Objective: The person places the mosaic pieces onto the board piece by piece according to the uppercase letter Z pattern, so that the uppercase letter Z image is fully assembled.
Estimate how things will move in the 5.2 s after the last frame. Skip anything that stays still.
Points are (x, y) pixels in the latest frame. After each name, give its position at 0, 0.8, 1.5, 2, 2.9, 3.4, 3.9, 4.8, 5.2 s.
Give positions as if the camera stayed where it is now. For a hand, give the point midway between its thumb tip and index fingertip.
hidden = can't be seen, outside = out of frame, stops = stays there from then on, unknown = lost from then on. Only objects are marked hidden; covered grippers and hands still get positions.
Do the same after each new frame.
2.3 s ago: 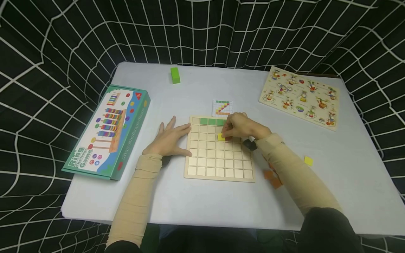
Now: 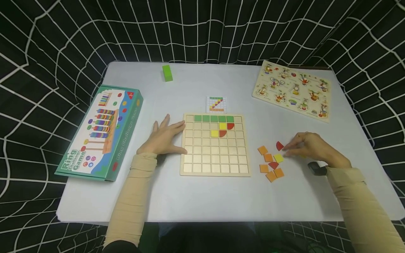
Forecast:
red quarter-circle tile: (280, 145) (279, 145) (248, 139) (218, 140) stops
yellow square tile: (278, 158) (278, 158) (278, 158) (278, 158) (278, 158) (278, 158) (278, 158) (278, 159) (259, 144)
right hand: (289, 153) (284, 148) (254, 139) (222, 139) (217, 143) (226, 141) (263, 145) (284, 156) (267, 143)

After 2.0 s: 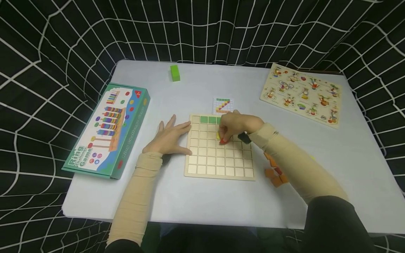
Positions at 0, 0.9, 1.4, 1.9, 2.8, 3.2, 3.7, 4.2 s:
yellow square tile: (285, 163) (285, 163) (285, 163) (285, 163) (285, 164) (266, 148) (229, 141) (212, 142)
right hand: (228, 142) (223, 146) (232, 143) (270, 149) (291, 162) (274, 147) (238, 139) (220, 141)

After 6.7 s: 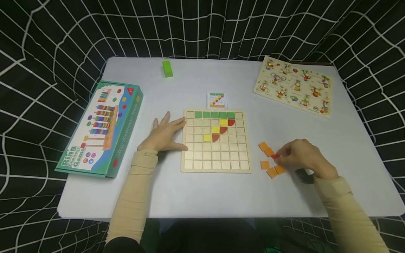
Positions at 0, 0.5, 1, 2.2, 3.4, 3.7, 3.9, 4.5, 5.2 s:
red quarter-circle tile: (276, 157) (277, 155) (269, 149) (206, 147) stops
yellow square tile: (302, 150) (302, 150) (302, 150) (302, 150) (302, 150) (303, 148) (304, 148) (275, 135) (216, 139)
right hand: (281, 160) (282, 158) (275, 147) (210, 146) (282, 141) (306, 146) (310, 149) (280, 134) (221, 135)

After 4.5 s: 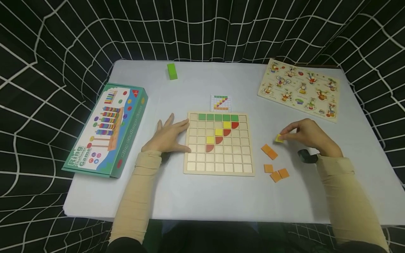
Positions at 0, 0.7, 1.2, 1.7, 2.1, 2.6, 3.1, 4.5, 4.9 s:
yellow square tile: (279, 138) (219, 141) (200, 148) stops
orange square tile: (266, 149) (266, 149) (266, 149) (266, 149) (266, 149) (266, 149) (265, 149) (240, 142) (216, 145)
right hand: (284, 137) (224, 137) (205, 146) (207, 147) (234, 141) (264, 145) (271, 150) (246, 141) (222, 145)

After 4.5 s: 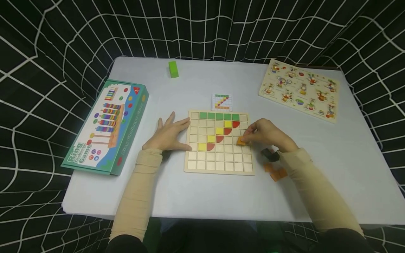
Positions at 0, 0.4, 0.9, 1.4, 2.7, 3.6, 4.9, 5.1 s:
orange square tile: (241, 141) (217, 144) (203, 154) stops
orange square tile: (273, 154) (273, 154) (273, 154) (273, 154) (273, 154) (270, 152) (212, 156) (211, 156)
right hand: (247, 140) (224, 144) (208, 154) (207, 156) (273, 151) (272, 151) (215, 155) (214, 155)

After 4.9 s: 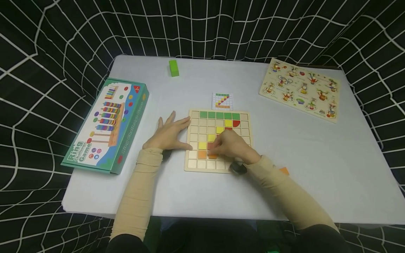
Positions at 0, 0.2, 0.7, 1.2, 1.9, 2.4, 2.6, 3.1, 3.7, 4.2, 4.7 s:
orange square tile: (269, 167) (269, 167) (269, 167) (269, 167) (269, 167) (262, 154) (248, 151) (224, 154) (220, 155) stops
right hand: (215, 154) (214, 154) (219, 152) (258, 150) (273, 167) (266, 156) (253, 151) (228, 154) (224, 155) (239, 151) (268, 157)

